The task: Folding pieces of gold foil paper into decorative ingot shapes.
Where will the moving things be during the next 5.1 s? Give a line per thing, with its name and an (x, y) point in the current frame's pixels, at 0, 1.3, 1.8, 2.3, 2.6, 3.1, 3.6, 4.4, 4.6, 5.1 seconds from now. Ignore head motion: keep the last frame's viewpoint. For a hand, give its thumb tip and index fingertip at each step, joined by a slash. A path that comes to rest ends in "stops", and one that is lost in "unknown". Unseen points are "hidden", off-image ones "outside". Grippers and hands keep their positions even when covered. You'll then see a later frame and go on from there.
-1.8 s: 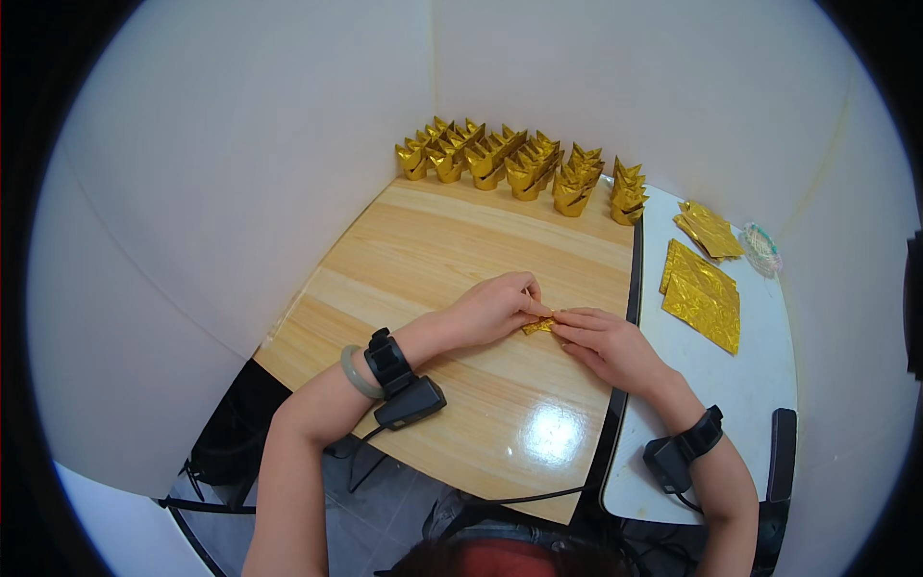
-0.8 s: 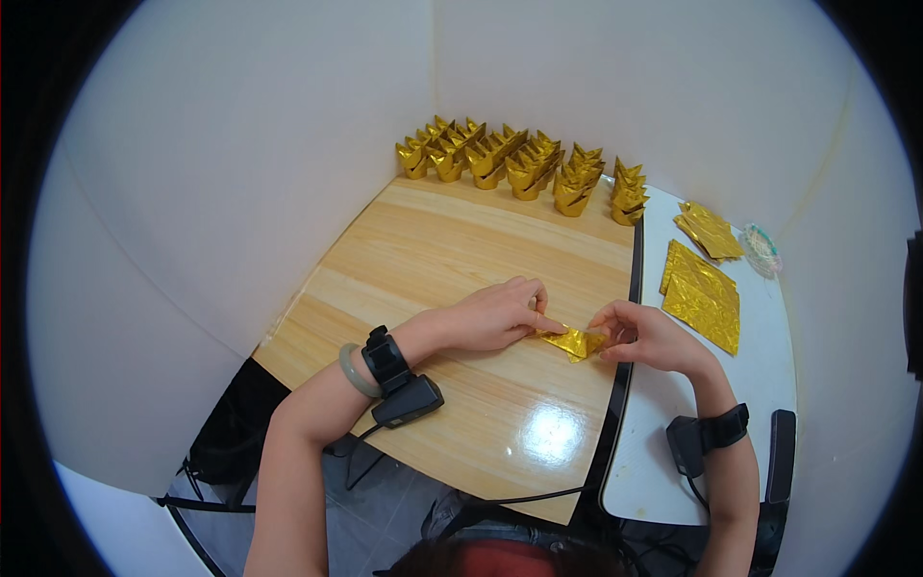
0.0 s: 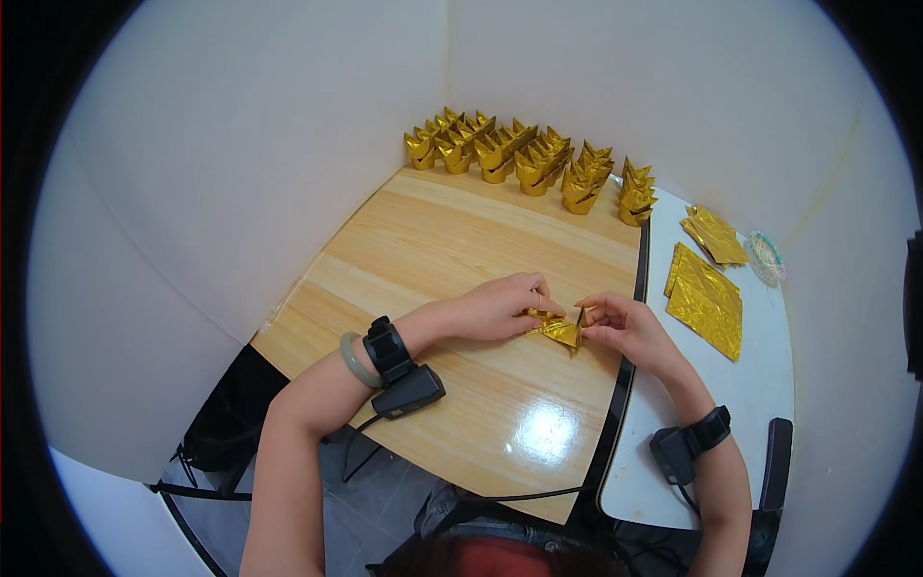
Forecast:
folded gold foil ingot: (561, 330) (547, 337) (552, 336) (547, 336) (551, 332) (551, 334) (547, 335) (569, 317) (568, 301) (557, 345)
left hand: (535, 326)/(565, 319) (549, 320)/(541, 314) (547, 320)/(540, 313) (545, 321)/(542, 319) (544, 317)/(542, 318) (544, 324)/(541, 318) (546, 328)/(541, 318) (561, 325)/(565, 313) (553, 301)/(555, 293) (532, 337)/(547, 329)
right hand: (583, 336)/(577, 311) (568, 324)/(574, 317) (579, 340)/(581, 319) (579, 343)/(572, 327) (586, 338)/(577, 324) (583, 332)/(574, 324) (575, 333)/(576, 320) (563, 324)/(578, 298) (579, 323)/(579, 305) (595, 354)/(577, 342)

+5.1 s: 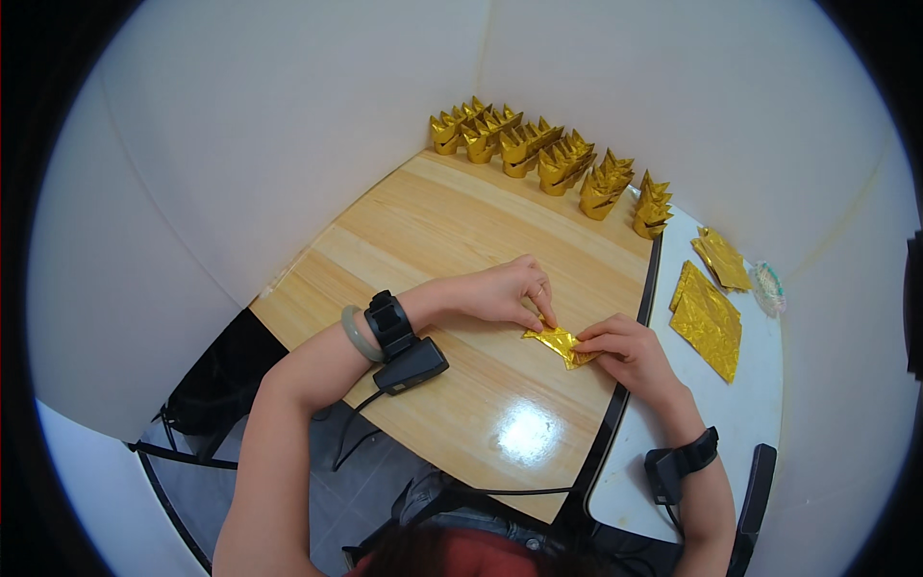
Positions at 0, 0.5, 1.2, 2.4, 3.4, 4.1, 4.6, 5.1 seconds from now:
folded gold foil ingot: (561, 345) (564, 344) (550, 342) (556, 342) (559, 339) (576, 311) (577, 308) (585, 309)
left hand: (537, 334)/(552, 328) (539, 346)/(553, 331) (543, 335)/(552, 320) (541, 335)/(550, 324) (553, 334)/(559, 323) (568, 308)/(567, 303) (567, 305)/(569, 296) (575, 296)/(578, 291)
right hand: (597, 358)/(581, 345) (594, 351)/(591, 327) (574, 350)/(570, 333) (580, 358)/(576, 335) (574, 341)/(585, 322) (592, 314)/(585, 322) (595, 313)/(591, 319) (602, 308)/(581, 299)

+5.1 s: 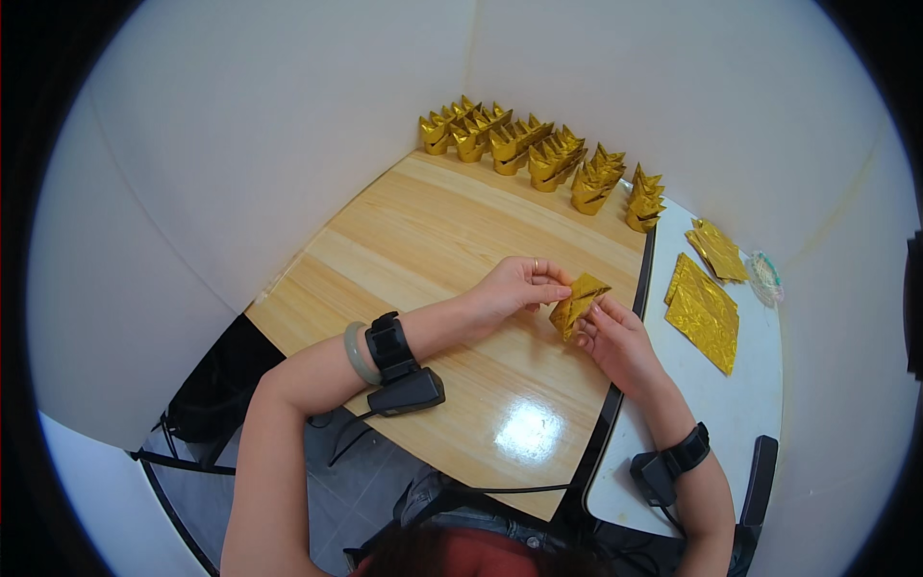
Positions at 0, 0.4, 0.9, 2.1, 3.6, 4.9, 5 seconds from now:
folded gold foil ingot: (578, 304) (580, 305) (589, 295) (577, 310) (583, 299) (635, 227) (635, 227)
left hand: (568, 292)/(571, 287) (569, 295)/(571, 286) (564, 283)/(563, 275) (575, 337)/(588, 279) (548, 289)/(556, 275) (544, 327)/(548, 319) (544, 327)/(550, 318)
right hand: (596, 303)/(575, 295) (594, 306)/(572, 296) (614, 296)/(593, 292) (600, 298)/(576, 299) (612, 308)/(612, 299) (688, 353)/(707, 319) (692, 349)/(705, 331)

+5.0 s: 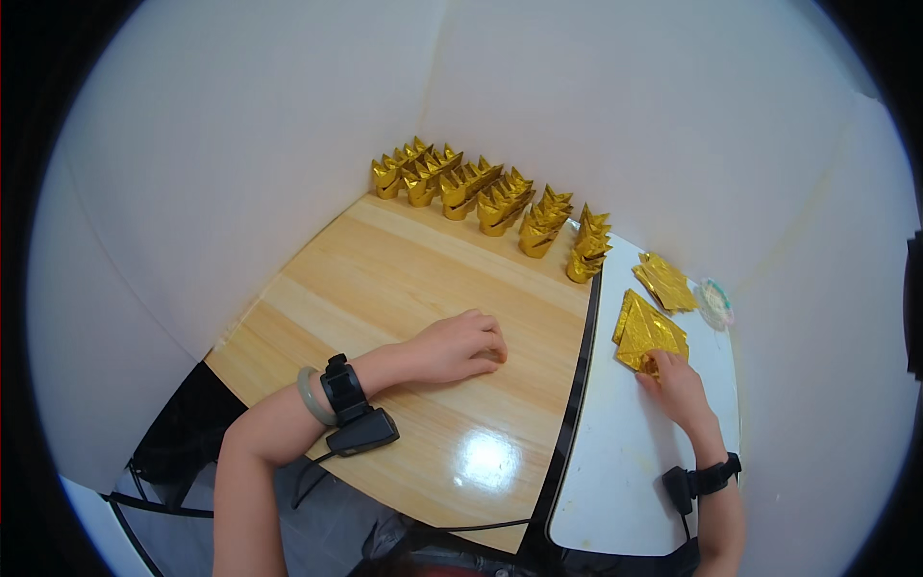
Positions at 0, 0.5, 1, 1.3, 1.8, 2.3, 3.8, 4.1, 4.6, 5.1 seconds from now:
gold foil sheet with beige back: (650, 336) (656, 332) (534, 355) (515, 356) (524, 348) (513, 351) (499, 351) stops
left hand: (493, 370)/(499, 361) (487, 367)/(494, 356) (497, 359)/(520, 318) (494, 381)/(509, 335) (491, 369)/(513, 331) (499, 413)/(522, 349) (497, 370)/(507, 332) (497, 368)/(499, 321) (496, 380)/(492, 323) (502, 382)/(497, 366)
right hand: (642, 377)/(654, 360) (668, 349)/(666, 346) (571, 354)/(564, 345) (568, 349)/(595, 303) (533, 405)/(537, 351) (521, 410)/(521, 363) (531, 386)/(522, 338) (500, 433)/(513, 359) (522, 402)/(534, 341) (532, 392)/(522, 347)

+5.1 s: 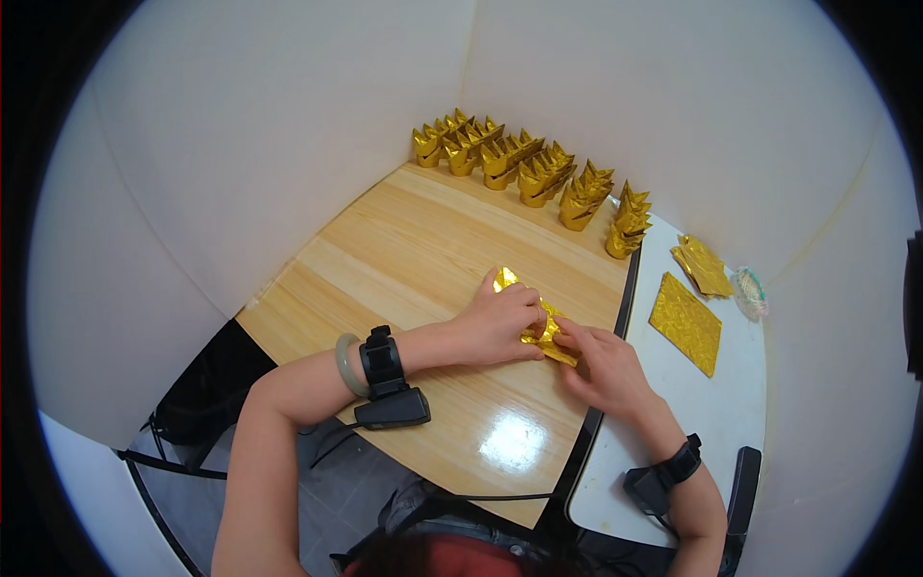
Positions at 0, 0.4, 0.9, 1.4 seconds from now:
left hand: (536, 355)/(532, 338) (536, 339)/(534, 330) (534, 343)/(527, 329) (524, 338)/(530, 332)
right hand: (565, 366)/(558, 319) (572, 355)/(574, 314) (567, 355)/(562, 312) (557, 390)/(561, 326)

